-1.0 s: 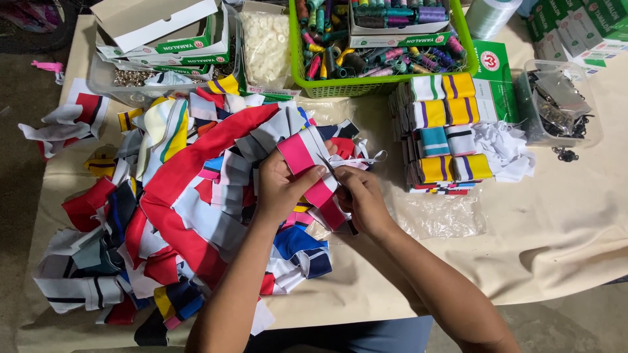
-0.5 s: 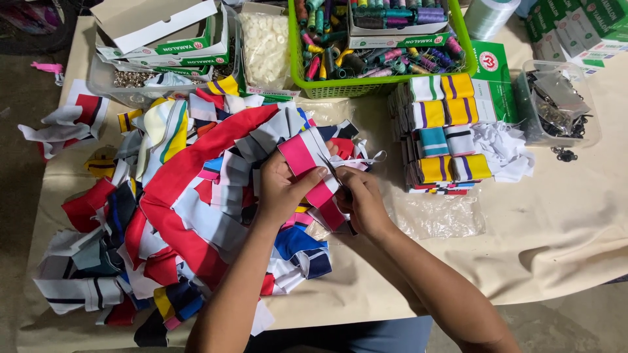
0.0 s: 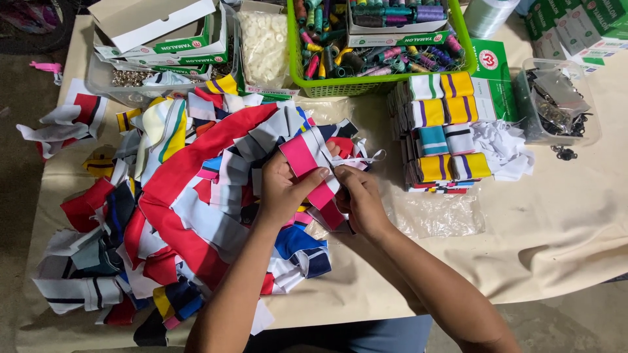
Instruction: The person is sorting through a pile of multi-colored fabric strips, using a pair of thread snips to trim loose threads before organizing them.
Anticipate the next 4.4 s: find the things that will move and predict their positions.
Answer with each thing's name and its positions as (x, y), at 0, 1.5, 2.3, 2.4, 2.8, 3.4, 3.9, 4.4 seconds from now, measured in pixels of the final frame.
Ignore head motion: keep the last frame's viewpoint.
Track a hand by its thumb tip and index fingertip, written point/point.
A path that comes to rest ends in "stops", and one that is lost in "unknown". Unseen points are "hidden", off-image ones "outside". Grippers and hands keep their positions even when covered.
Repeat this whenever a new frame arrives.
thread snips: (333, 169) (340, 178) (347, 181) (345, 173) (345, 174) (346, 175) (347, 176) (349, 180)
pink and white fabric strip: (307, 157) (315, 162) (321, 166) (321, 165) (323, 169) (324, 171) stops
left hand: (325, 173)/(315, 147) (337, 184)/(326, 152) (345, 190)/(335, 161) (345, 190)/(334, 161) (345, 193)/(336, 161) (339, 196)/(333, 160) (337, 198)/(332, 162) (334, 201)/(329, 166)
right hand: (335, 171)/(340, 190) (338, 167)/(344, 187) (340, 160)/(340, 181) stops

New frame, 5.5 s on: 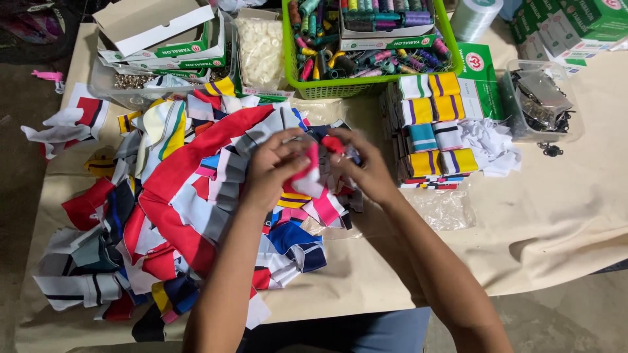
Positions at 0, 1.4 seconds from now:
pink and white fabric strip: (308, 172) (284, 175)
left hand: (310, 161)/(301, 131) (331, 163)/(326, 173)
right hand: (327, 158)/(331, 133) (331, 161)/(340, 160)

